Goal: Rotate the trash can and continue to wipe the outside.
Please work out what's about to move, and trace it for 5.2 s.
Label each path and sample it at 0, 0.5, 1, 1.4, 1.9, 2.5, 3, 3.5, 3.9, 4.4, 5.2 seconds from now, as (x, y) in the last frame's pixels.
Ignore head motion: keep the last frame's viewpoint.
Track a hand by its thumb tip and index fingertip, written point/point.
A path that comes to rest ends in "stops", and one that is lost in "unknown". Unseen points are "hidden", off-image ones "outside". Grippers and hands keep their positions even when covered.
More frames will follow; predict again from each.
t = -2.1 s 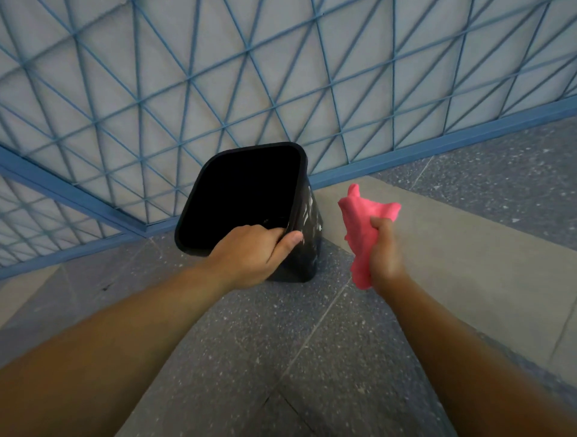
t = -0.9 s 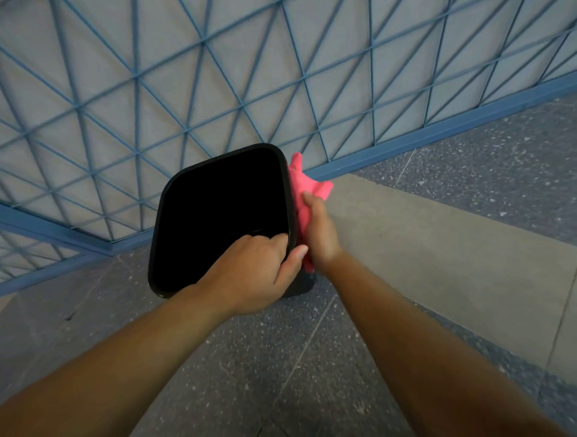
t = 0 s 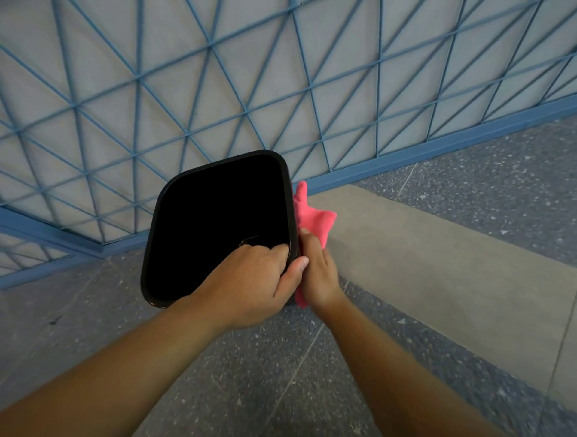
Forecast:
pink cleaning cloth: (309, 230) (308, 209) (314, 220) (316, 224) (311, 215) (312, 219) (313, 223) (309, 204) (310, 210) (310, 189) (311, 192)
right hand: (303, 236)/(282, 239) (294, 208)/(290, 207) (302, 228)/(286, 241) (304, 228)/(283, 236) (298, 217)/(281, 226) (298, 224)/(282, 238) (297, 222)/(280, 238) (302, 199)/(283, 194) (298, 205)/(280, 207) (295, 189)/(278, 186) (295, 195)/(275, 195)

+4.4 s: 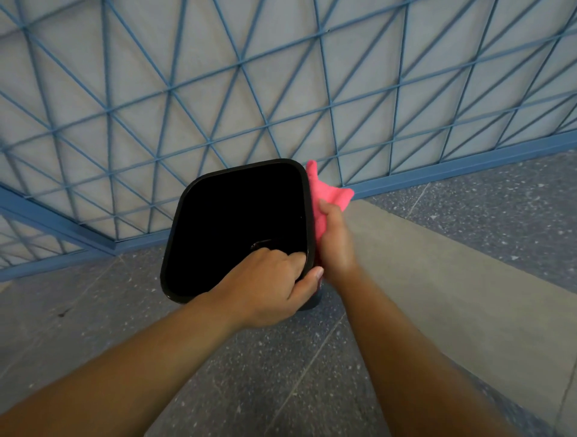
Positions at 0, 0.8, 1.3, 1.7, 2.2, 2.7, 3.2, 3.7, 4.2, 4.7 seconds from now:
pink cleaning cloth: (324, 203) (325, 206) (322, 204) (321, 204) (324, 207) (328, 215) (327, 206) (325, 211) (329, 223) (330, 226)
left hand: (325, 267)/(295, 280) (322, 263)/(291, 279) (322, 263)/(295, 281) (322, 264)/(297, 278) (323, 296)/(301, 276) (328, 297)/(303, 280) (331, 297)/(304, 279) stops
right hand: (310, 202)/(293, 198) (309, 208)/(289, 206) (311, 195)/(304, 183) (307, 199)/(301, 181) (312, 195)/(313, 184) (310, 208)/(310, 183) (307, 203)/(294, 197) (315, 205)/(299, 206) (317, 216)/(305, 201) (313, 219)/(297, 215)

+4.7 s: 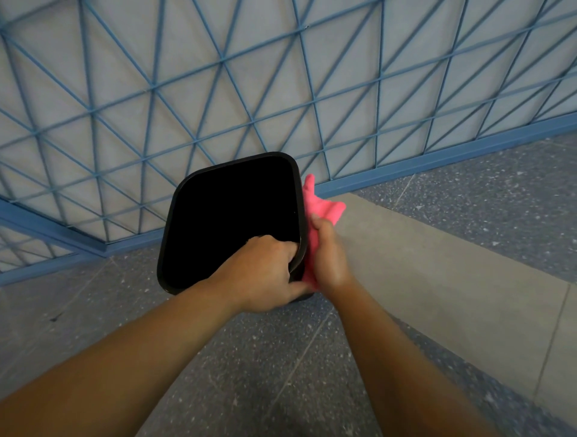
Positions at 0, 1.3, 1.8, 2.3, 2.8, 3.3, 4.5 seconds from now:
black plastic trash can: (234, 225) (237, 223) (238, 222) (252, 226) (259, 226) (249, 229) (240, 232)
pink cleaning cloth: (317, 219) (318, 216) (313, 216) (365, 251) (317, 232) (319, 253) (315, 243)
left hand: (319, 284)/(293, 272) (322, 283)/(299, 268) (318, 288)/(291, 270) (314, 308)/(297, 267) (319, 280)/(269, 298) (318, 285)/(272, 298) (311, 286)/(269, 298)
right hand: (300, 212)/(285, 209) (301, 214)/(286, 206) (295, 209)/(283, 211) (371, 233)/(353, 231) (314, 216)/(310, 207) (311, 239)/(304, 226) (303, 228)/(304, 214)

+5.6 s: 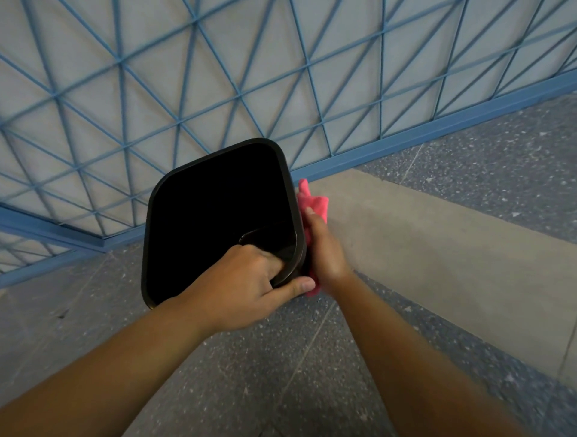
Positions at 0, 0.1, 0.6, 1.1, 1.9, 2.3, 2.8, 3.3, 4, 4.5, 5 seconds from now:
black plastic trash can: (225, 223) (225, 224) (227, 224) (227, 222) (225, 224) (225, 224) (225, 226) (224, 228) (219, 226) (221, 222) (216, 232)
pink cleaning cloth: (312, 218) (309, 208) (309, 212) (302, 194) (310, 211) (304, 193) (308, 203) (315, 248) (308, 216) (294, 182) (315, 256)
left hand: (314, 279)/(272, 291) (314, 280)/(269, 291) (314, 280)/(272, 289) (314, 280)/(271, 291) (313, 280)/(272, 291) (313, 281)/(270, 290) (314, 282)/(269, 291) (315, 275)/(279, 293) (306, 258)/(279, 285) stops
right hand: (297, 202)/(295, 181) (298, 192)/(300, 171) (298, 192)/(304, 180) (293, 173)/(286, 161) (300, 195)/(295, 178) (293, 176)/(285, 163) (294, 185)/(292, 168) (314, 226)/(310, 206) (309, 206)/(289, 189) (296, 158)/(262, 175) (320, 236)/(306, 214)

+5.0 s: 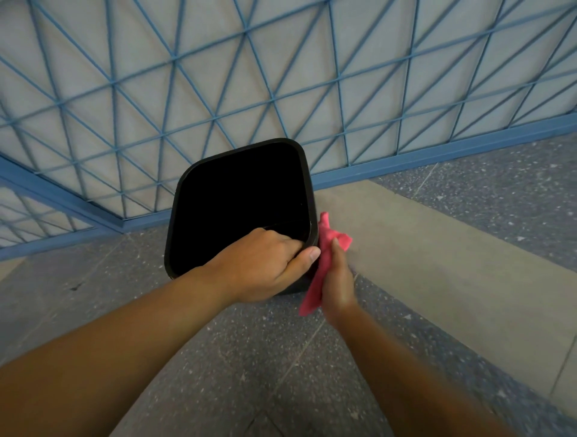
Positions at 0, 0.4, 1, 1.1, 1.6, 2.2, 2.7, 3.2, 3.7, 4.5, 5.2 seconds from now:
black plastic trash can: (243, 214) (244, 216) (228, 223) (222, 228) (218, 238) (254, 237) (258, 232) (251, 220) (255, 206) (259, 206) (262, 209)
pink cleaning cloth: (325, 255) (352, 241) (314, 215) (314, 230) (360, 229) (388, 227) (387, 236) (329, 212) (330, 184) (338, 206) (339, 183)
left hand: (320, 250)/(293, 273) (309, 261)/(283, 270) (286, 286)/(253, 291) (273, 286)/(246, 292) (305, 217)/(276, 223) (245, 290)/(269, 274) (285, 289)/(283, 254) (321, 284)/(308, 266) (320, 272)/(304, 261) (325, 274)/(301, 266) (322, 279)/(304, 269)
right hand: (332, 236)/(320, 215) (355, 223)/(332, 207) (309, 184)/(297, 181) (313, 197)/(298, 199) (366, 200)/(343, 189) (404, 204)/(372, 188) (399, 209)/(375, 193) (322, 189)/(321, 171) (326, 166)/(321, 151) (336, 183)/(323, 175) (332, 163)/(322, 154)

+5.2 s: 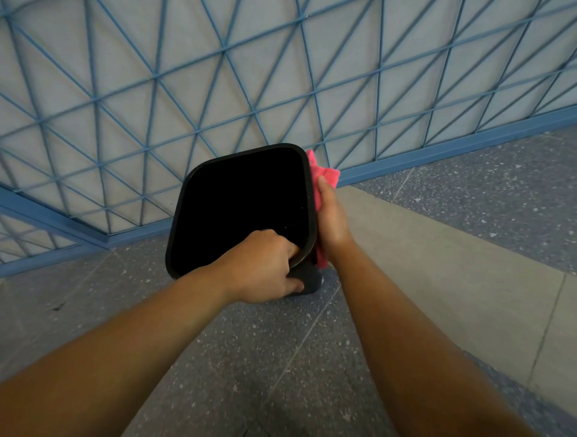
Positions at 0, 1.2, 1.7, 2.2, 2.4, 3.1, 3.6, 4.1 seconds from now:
pink cleaning cloth: (319, 189) (317, 190) (314, 195) (318, 186) (323, 211) (324, 209) (321, 201) (320, 193)
left hand: (307, 282)/(288, 273) (309, 282)/(290, 275) (315, 280)/(291, 272) (313, 286)/(296, 275) (318, 294)/(303, 276) (313, 292)/(291, 281) (310, 291)/(292, 279) (310, 288)/(288, 278)
right hand: (311, 170)/(303, 163) (309, 175)/(297, 161) (306, 183)/(300, 165) (304, 172)/(302, 156) (311, 193)/(304, 183) (311, 195)/(302, 199) (310, 187)/(295, 181) (313, 181)/(299, 177)

